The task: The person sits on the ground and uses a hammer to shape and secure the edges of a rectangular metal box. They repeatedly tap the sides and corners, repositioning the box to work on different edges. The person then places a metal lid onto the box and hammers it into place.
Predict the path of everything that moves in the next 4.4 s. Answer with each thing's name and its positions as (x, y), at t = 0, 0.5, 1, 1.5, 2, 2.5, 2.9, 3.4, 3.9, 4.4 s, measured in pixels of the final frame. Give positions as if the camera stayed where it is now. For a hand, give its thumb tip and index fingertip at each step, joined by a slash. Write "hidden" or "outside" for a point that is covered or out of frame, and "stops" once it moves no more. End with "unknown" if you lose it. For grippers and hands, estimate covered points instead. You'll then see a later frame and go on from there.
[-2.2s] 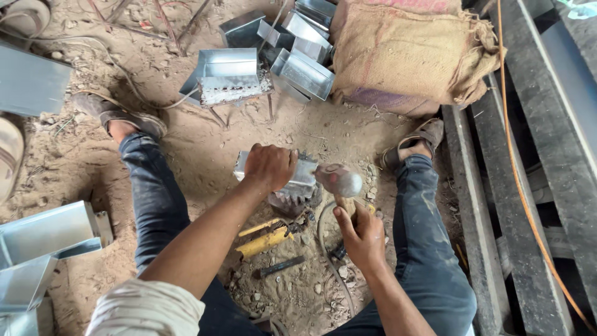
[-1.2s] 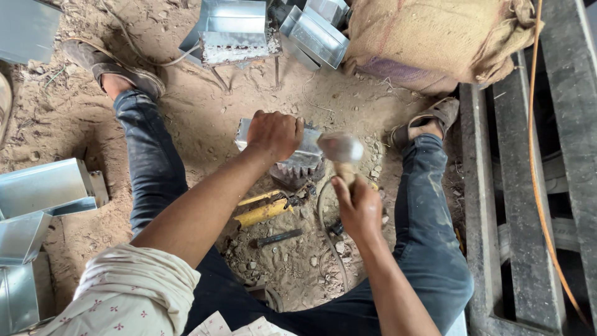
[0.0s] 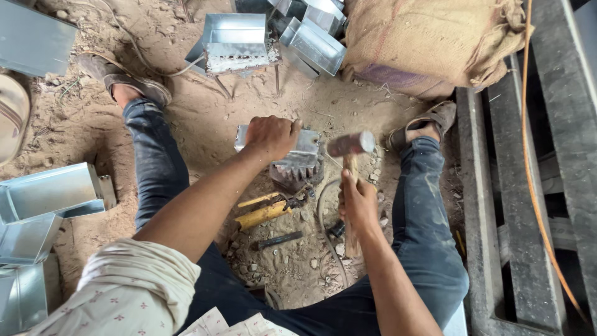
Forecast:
wooden-handled sledge hammer: (350, 157) (372, 161) (365, 159) (406, 173) (362, 145) (354, 146) (353, 144) (345, 143) (341, 142) (347, 143)
left hand: (300, 123)/(285, 140) (286, 123)/(283, 121) (280, 137)/(276, 143) (300, 122)/(289, 130) (300, 123)/(292, 128) (301, 125)/(293, 129) (301, 127)/(295, 126) (300, 128)/(291, 130) stops
right hand: (346, 175)/(341, 191) (366, 172)/(360, 186) (357, 175)/(352, 190) (376, 184)/(367, 198) (349, 162)/(354, 166) (342, 167)/(346, 172) (342, 166)/(348, 169) (336, 163)/(340, 170) (333, 160)/(345, 174) (338, 165)/(343, 185)

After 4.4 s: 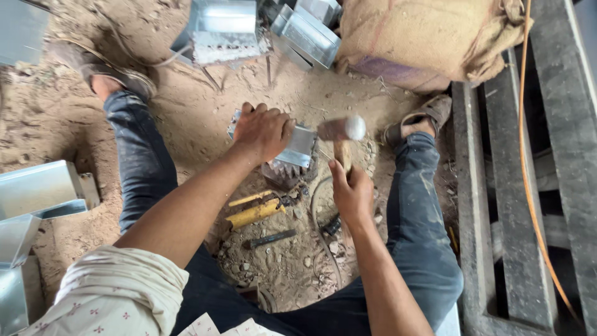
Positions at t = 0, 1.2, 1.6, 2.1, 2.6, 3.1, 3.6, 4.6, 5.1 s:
wooden-handled sledge hammer: (342, 142) (339, 167) (395, 158) (366, 155) (317, 149) (316, 149) (316, 128) (314, 115) (298, 107)
rectangular galvanized metal box: (274, 139) (273, 142) (300, 119) (318, 128) (330, 134) (324, 123) (322, 129) (323, 129) (329, 127)
left hand: (294, 126)/(284, 128) (273, 137)/(293, 119) (282, 115)/(281, 102) (292, 140)/(284, 118) (308, 137)/(302, 123) (304, 139)/(294, 121) stops
right hand: (333, 165)/(338, 186) (338, 186)/(337, 202) (392, 177)/(374, 188) (357, 180)/(349, 185) (309, 176)/(316, 180) (312, 175)/(321, 179) (311, 158)/(316, 175) (305, 145)/(308, 159) (295, 141)/(303, 163)

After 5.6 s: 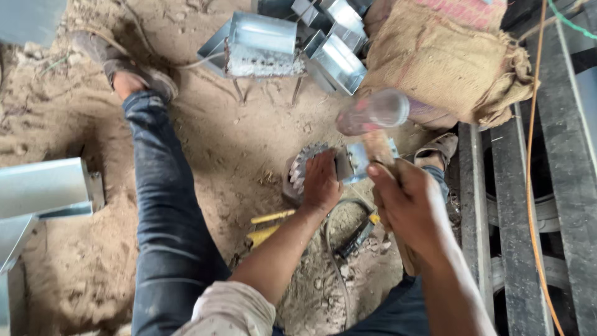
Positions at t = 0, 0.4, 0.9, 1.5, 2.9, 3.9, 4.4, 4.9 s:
wooden-handled sledge hammer: (375, 130) (368, 146) outside (439, 188) (425, 167) (418, 172) (438, 154) (410, 191)
rectangular galvanized metal box: (362, 159) (372, 158) (349, 161) (341, 164) (337, 163) stops
left hand: (338, 171)/(333, 150) (337, 174)/(334, 153) (319, 153)/(325, 131) (314, 153)/(323, 131) (308, 158)/(316, 136) (309, 159)/(317, 137) (309, 156)/(317, 136) (314, 154)/(320, 137)
right hand: (373, 171)/(377, 194) (365, 180)/(372, 204) (552, 248)/(522, 231) (413, 198)/(405, 204) (414, 191)/(405, 204) (410, 189)/(406, 204) (424, 181)/(421, 201) (402, 209)/(392, 223)

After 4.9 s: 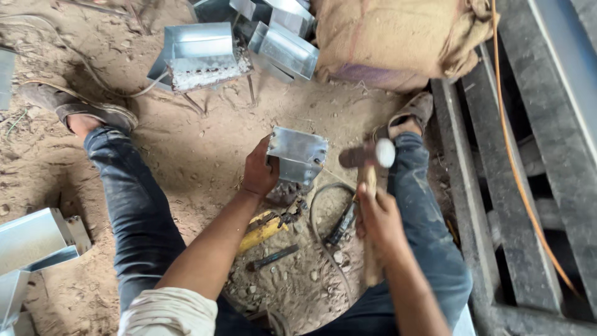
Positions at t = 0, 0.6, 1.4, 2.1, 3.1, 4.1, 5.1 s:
wooden-handled sledge hammer: (368, 166) (378, 184) (370, 182) (337, 161) (353, 146) (363, 164) (353, 164)
rectangular galvanized metal box: (297, 156) (281, 161) (287, 154) (287, 162) (284, 162) (272, 159) (276, 153)
left hand: (275, 152)/(275, 134) (262, 150)/(262, 144) (286, 141)/(279, 137) (297, 140)/(290, 139) (292, 145)/(284, 143) (282, 156)/(273, 136) (301, 132)/(290, 134)
right hand: (364, 186)/(359, 202) (368, 198)/(365, 209) (364, 195)/(361, 210) (337, 178)/(341, 191) (344, 168)/(343, 179) (356, 179)/(353, 193) (352, 181)/(348, 194)

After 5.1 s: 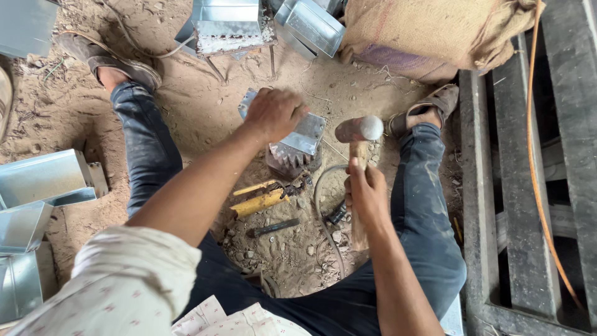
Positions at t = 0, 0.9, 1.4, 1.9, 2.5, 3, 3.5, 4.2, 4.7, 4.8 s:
wooden-handled sledge hammer: (358, 143) (337, 130) (352, 134) (342, 128) (350, 137) (371, 140) (367, 137) (414, 125) (357, 119) (344, 130)
left hand: (310, 105)/(299, 107) (299, 110)/(291, 112) (299, 112)/(291, 113) (298, 112)/(289, 115) (298, 109)/(288, 112) (313, 87)/(292, 106) (293, 138)/(295, 135) (301, 108)/(295, 105) (305, 113)/(300, 107) (305, 111)/(300, 103)
right hand: (355, 160)/(349, 173) (335, 151)/(340, 170) (339, 148)/(336, 161) (336, 143)/(337, 159) (346, 152)/(343, 171) (367, 153)/(359, 170) (364, 153)/(355, 171) (390, 156)/(376, 168) (344, 143)/(344, 158) (344, 143)/(342, 158)

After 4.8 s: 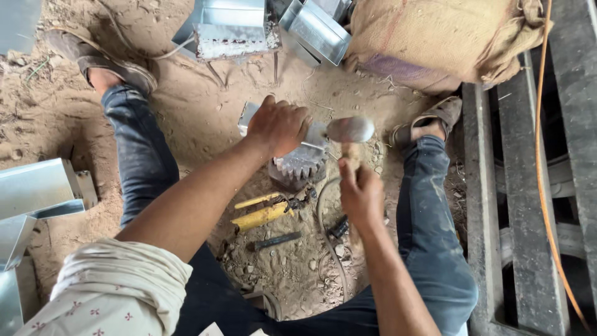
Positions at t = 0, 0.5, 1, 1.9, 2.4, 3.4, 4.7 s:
wooden-handled sledge hammer: (351, 143) (362, 123) (366, 155) (361, 131) (358, 139) (358, 163) (366, 167)
rectangular galvanized metal box: (285, 132) (284, 128) (284, 134) (304, 118) (306, 114) (314, 117) (283, 130)
left hand: (308, 120)/(302, 110) (305, 117)/(296, 119) (293, 150)/(304, 121) (327, 150)/(320, 144) (327, 149)/(320, 145) (333, 150)/(329, 145) (277, 116)/(278, 118)
right hand: (350, 156)/(347, 173) (349, 140)/(348, 162) (362, 171)/(357, 191) (357, 152)/(365, 171) (344, 169)/(352, 186) (349, 185)/(360, 195) (351, 184)/(346, 189)

